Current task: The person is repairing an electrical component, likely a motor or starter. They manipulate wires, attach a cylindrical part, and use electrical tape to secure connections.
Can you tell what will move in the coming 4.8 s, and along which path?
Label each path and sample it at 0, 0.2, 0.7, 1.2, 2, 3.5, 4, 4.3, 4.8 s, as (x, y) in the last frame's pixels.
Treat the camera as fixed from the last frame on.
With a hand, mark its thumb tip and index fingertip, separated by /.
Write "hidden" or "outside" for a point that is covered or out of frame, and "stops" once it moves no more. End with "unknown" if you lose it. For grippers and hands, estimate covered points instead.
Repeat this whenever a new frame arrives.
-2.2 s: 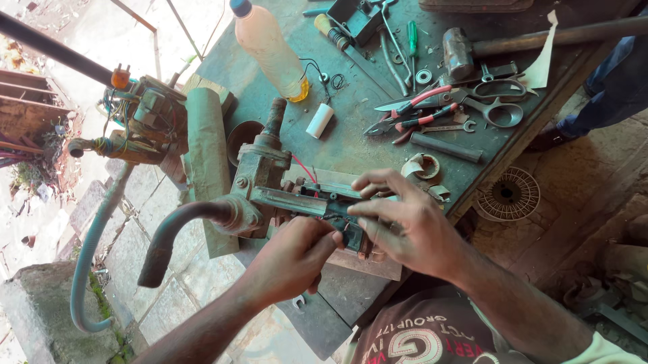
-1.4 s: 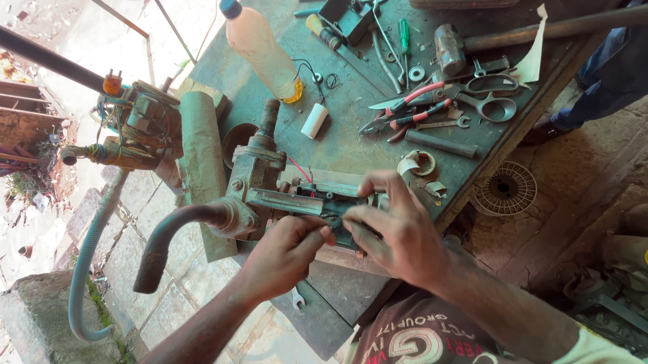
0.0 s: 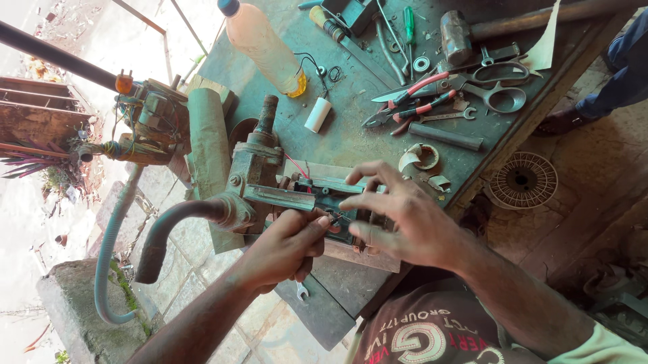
pair of red wires: (301, 169) (302, 167) (295, 171) (274, 186) (279, 184) (265, 181) (308, 152) stops
left hand: (329, 216)/(339, 231) (326, 212)/(333, 230) (325, 214)/(324, 231) (331, 237)/(330, 225) (322, 228)/(318, 223) (287, 212)/(285, 196) (280, 209)/(272, 195) (291, 213)/(262, 210) (344, 225)/(287, 245)
right hand: (351, 235)/(344, 209) (349, 239)/(344, 211) (339, 227)/(335, 217) (343, 212)/(338, 210) (335, 231)/(335, 220) (382, 227)/(382, 216) (405, 206)/(404, 195) (437, 164)/(433, 154) (442, 134)/(434, 126)

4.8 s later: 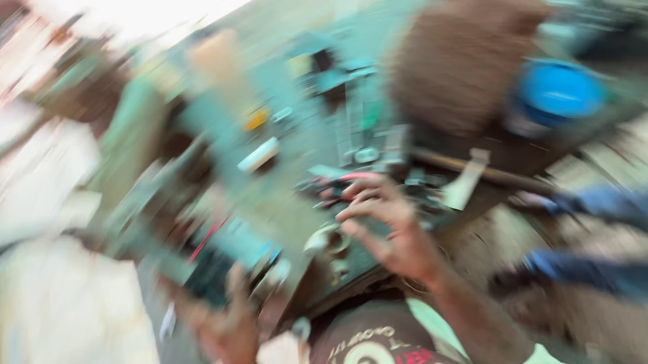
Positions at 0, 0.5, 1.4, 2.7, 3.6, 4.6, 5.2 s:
black plastic terminal cover with tape: (326, 73) (326, 73) (326, 73) (333, 124) (314, 358) outside outside
pair of red wires: (210, 235) (223, 238) (237, 242) (251, 227) stops
left hand: (241, 269)/(170, 274) (242, 281)/(166, 283) (242, 297)/(229, 282) (240, 362)/(228, 357) outside/(219, 353) outside outside/(209, 358)
right hand: (346, 228)/(342, 219) (243, 242)/(218, 233) (280, 214)/(268, 211) (374, 133)/(354, 132) (359, 354)/(340, 324) outside outside/(301, 363)

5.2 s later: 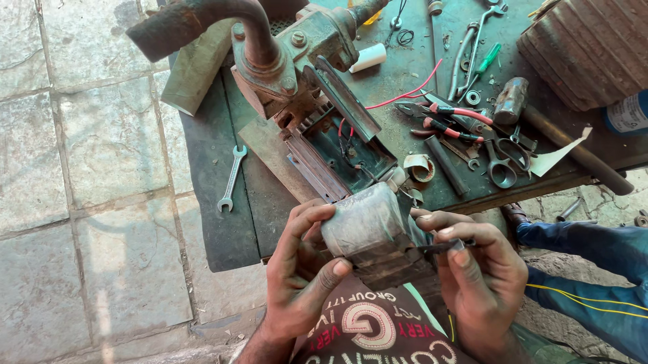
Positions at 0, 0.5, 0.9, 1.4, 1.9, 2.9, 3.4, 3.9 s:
black plastic terminal cover with tape: (375, 235) (372, 229) (370, 235) (371, 247) (400, 243) (389, 247) (365, 238) (355, 231)
left hand: (347, 263)/(331, 209) (343, 254)/(325, 200) (339, 255)/(324, 201) (339, 260)/(334, 202) (366, 280)/(349, 208) (354, 276)/(364, 227) (349, 269)/(347, 228) (339, 263)/(335, 221)
right hand: (456, 249)/(445, 233) (452, 273)/(440, 261) (441, 289)/(432, 275) (434, 313)/(436, 291) (471, 279)/(475, 254) (455, 291)/(467, 270) (441, 295)/(450, 278) (433, 318)/(429, 297)

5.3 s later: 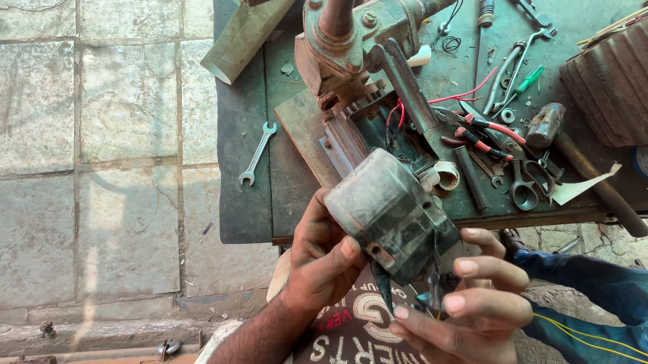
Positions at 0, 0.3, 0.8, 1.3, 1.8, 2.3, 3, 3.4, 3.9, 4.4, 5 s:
black plastic terminal cover with tape: (392, 214) (390, 216) (377, 237) (396, 244) (402, 243) (460, 200) (411, 157) (393, 141) (386, 136) (413, 135) (352, 133)
left hand: (348, 241)/(350, 202) (349, 249)/(351, 205) (335, 265)/(342, 215) (357, 269)/(358, 226) (365, 265)/(375, 223) (369, 203)/(362, 160) (352, 149)/(356, 135) (311, 135)/(317, 110) (330, 140)/(339, 101) (384, 124)/(366, 106) (315, 120)/(312, 101)
right hand: (379, 335)/(391, 325) (396, 332)/(408, 327) (469, 341)/(490, 295) (428, 336)/(471, 269) (383, 321)/(450, 245) (430, 248)/(508, 203) (394, 198)/(454, 140) (376, 182)/(446, 124) (378, 182)/(434, 128) (376, 156)/(415, 110) (370, 199)/(393, 134)

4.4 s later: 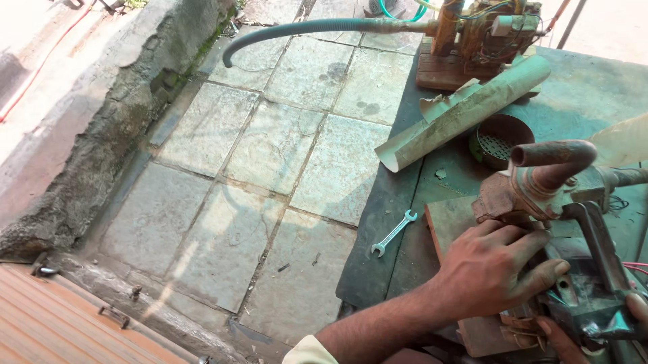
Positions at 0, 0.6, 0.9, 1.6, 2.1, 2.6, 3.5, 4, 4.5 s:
black plastic terminal cover with tape: (585, 293) (512, 262) (514, 260) (517, 260) (526, 256) (515, 263) (514, 257) (497, 278) (525, 305)
left hand: (561, 273)/(537, 243) (481, 237)/(479, 217) (505, 250)/(473, 214) (565, 302)/(491, 221) (578, 294)/(474, 218) (578, 287)/(465, 224) (566, 283)/(468, 227) (510, 280)/(452, 241) (496, 317)/(480, 288)
right hand: (523, 290)/(591, 267) (512, 335)/(561, 282) (543, 350)/(560, 296) (556, 347)/(551, 299) (576, 302)/(570, 292) (533, 316)/(521, 258) (542, 315)/(538, 270) (530, 335)/(527, 292) (550, 307)/(540, 271)

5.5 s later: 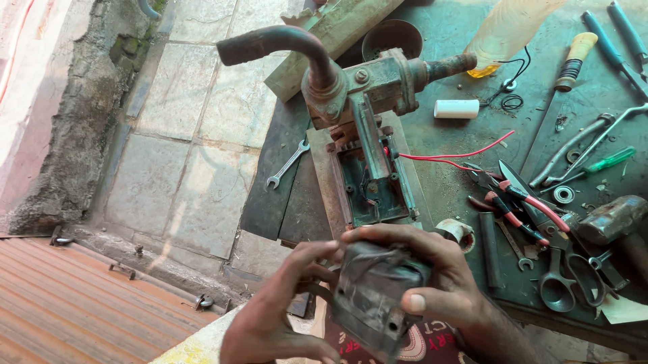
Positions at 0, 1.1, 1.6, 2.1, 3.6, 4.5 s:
black plastic terminal cover with tape: (377, 293) (316, 198) (299, 184) (275, 214) (230, 201) (272, 271)
white cylindrical capacitor with black leads: hidden (372, 263) (372, 263) (373, 273) (373, 201) (400, 225)
left hand: outside/(330, 247) (329, 251)/(289, 148) (316, 237)/(276, 135) (294, 263)/(247, 168) (238, 249)/(216, 157) (210, 325)/(306, 199)
right hand: (411, 302)/(370, 229) (520, 185)/(478, 180) (422, 240)/(414, 225) (379, 295)/(380, 258) (386, 238)/(387, 210) (433, 207)/(444, 188)

